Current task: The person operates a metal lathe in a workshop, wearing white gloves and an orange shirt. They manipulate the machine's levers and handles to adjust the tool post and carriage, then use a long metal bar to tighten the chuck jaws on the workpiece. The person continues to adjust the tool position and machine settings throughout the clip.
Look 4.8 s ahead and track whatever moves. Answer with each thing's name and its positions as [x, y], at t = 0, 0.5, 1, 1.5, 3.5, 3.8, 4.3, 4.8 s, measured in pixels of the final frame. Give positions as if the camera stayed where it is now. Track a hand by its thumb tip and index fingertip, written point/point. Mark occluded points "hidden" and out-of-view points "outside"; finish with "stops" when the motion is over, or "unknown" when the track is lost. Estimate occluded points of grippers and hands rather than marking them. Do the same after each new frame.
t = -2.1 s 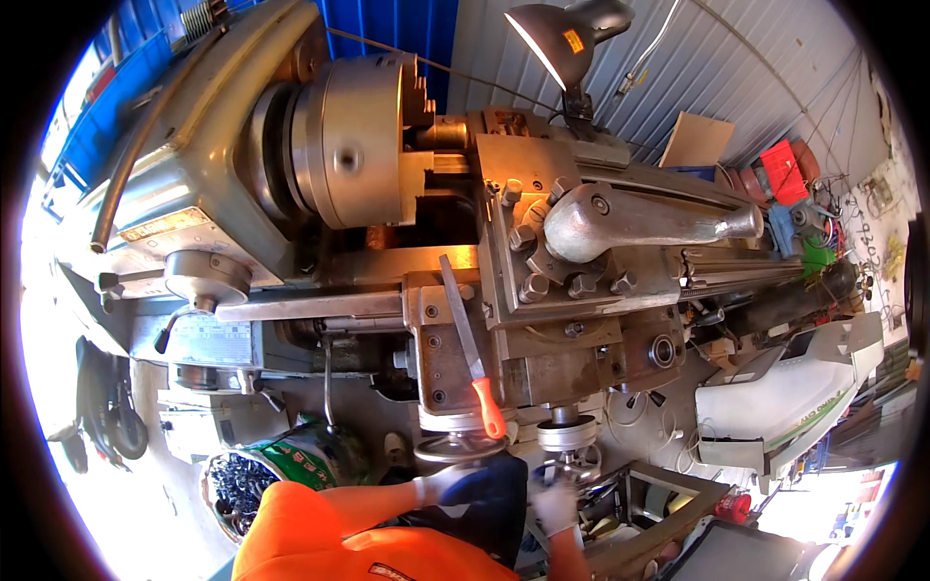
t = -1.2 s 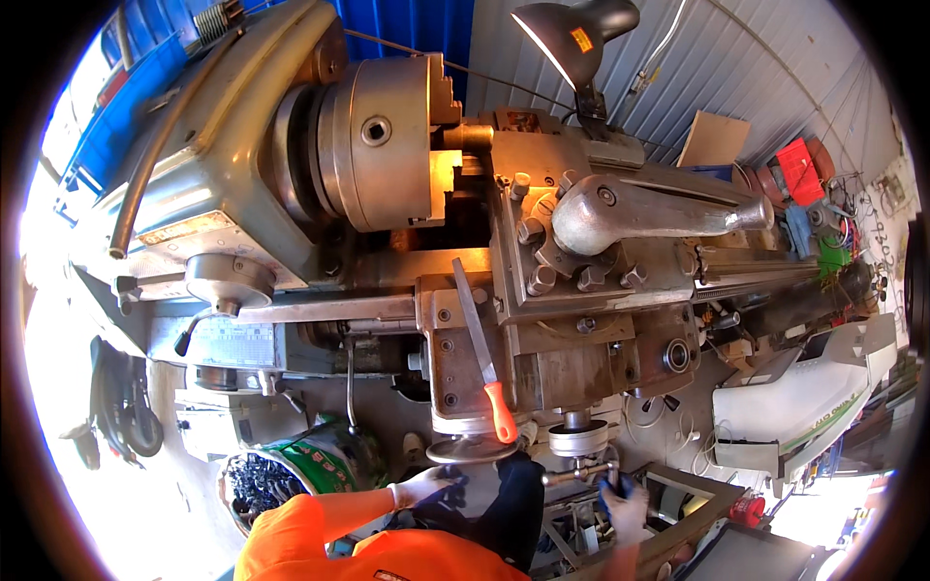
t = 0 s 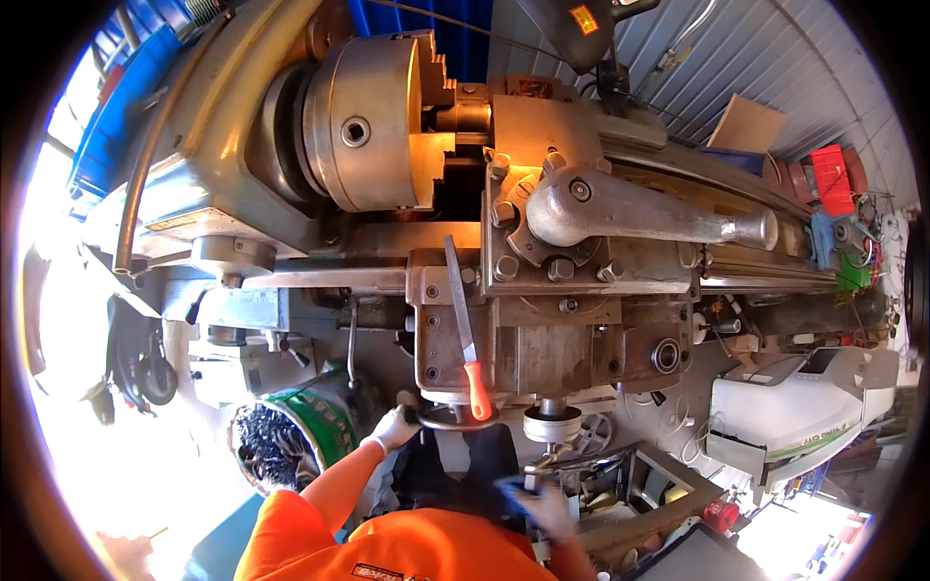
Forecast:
round metal carriage handwheel: [456, 417] [453, 426] [454, 433] [456, 427] [456, 429] stops
left hand: [422, 423]/[411, 414] [407, 425]/[403, 412] [434, 431]/[435, 423] [450, 453]/[454, 448] [486, 453]/[489, 446] [485, 454]/[488, 447] [466, 458]/[471, 442] [432, 403]/[444, 412]
right hand: [520, 483]/[526, 478] [552, 473]/[555, 475] [513, 482]/[521, 482] [526, 497]/[529, 492] [572, 479]/[579, 466] [575, 473]/[582, 460] [572, 470]/[582, 454] [567, 473]/[597, 437]

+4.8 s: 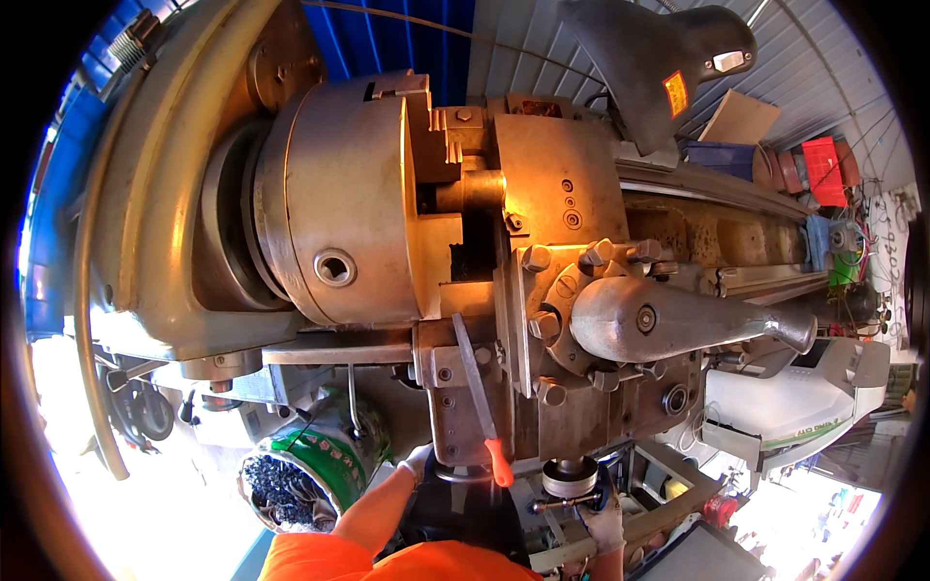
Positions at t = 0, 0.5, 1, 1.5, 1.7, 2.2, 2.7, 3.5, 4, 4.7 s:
left hand: [439, 441]/[451, 448] [445, 448]/[453, 452] [453, 456]/[455, 456] [437, 473]/[439, 472] [452, 502]/[450, 488] [546, 499]/[537, 470] [519, 494]/[532, 469] [530, 499]/[537, 474] stops
right hand: [577, 506]/[604, 471] [574, 505]/[599, 472] [577, 501]/[596, 471] [574, 509]/[601, 475] [577, 509]/[605, 482] [580, 485]/[599, 464] [573, 486]/[590, 466] [572, 486]/[590, 462] stops

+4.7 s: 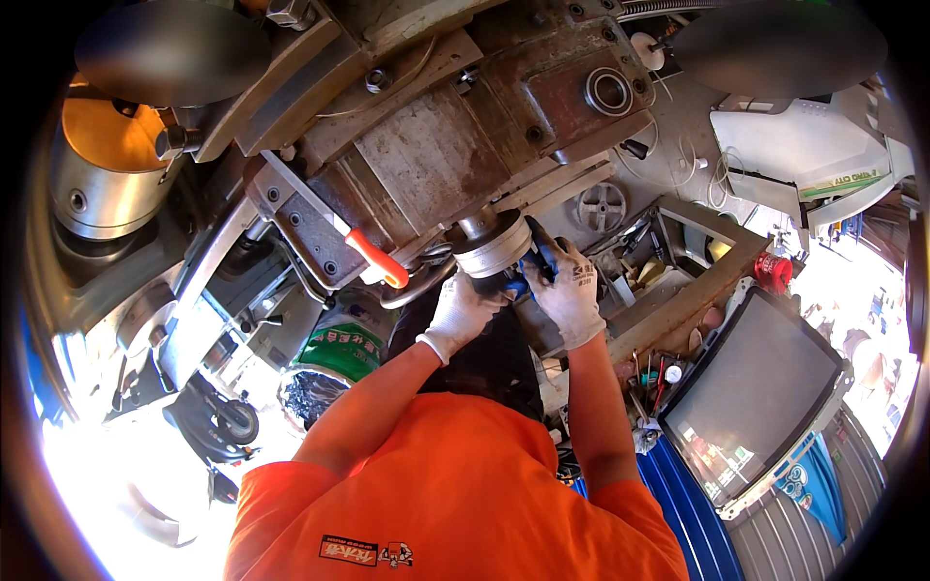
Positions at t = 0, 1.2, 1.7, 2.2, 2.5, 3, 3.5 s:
long metal spindle control lever: [304, 283] [304, 283] [304, 283] [297, 276] [305, 269] [254, 288] [263, 280]
left hand: [494, 294]/[494, 261] [436, 327]/[426, 289] [376, 323]/[379, 322] [324, 299]/[320, 299] [341, 288]/[341, 290] [289, 301]/[295, 303] [297, 297]/[294, 295]
right hand: [528, 261]/[534, 218] [614, 244]/[618, 220] [673, 106]/[666, 98] [676, 119]/[675, 117] [705, 172]/[703, 170] [664, 184]/[663, 180] [717, 129]/[717, 121]

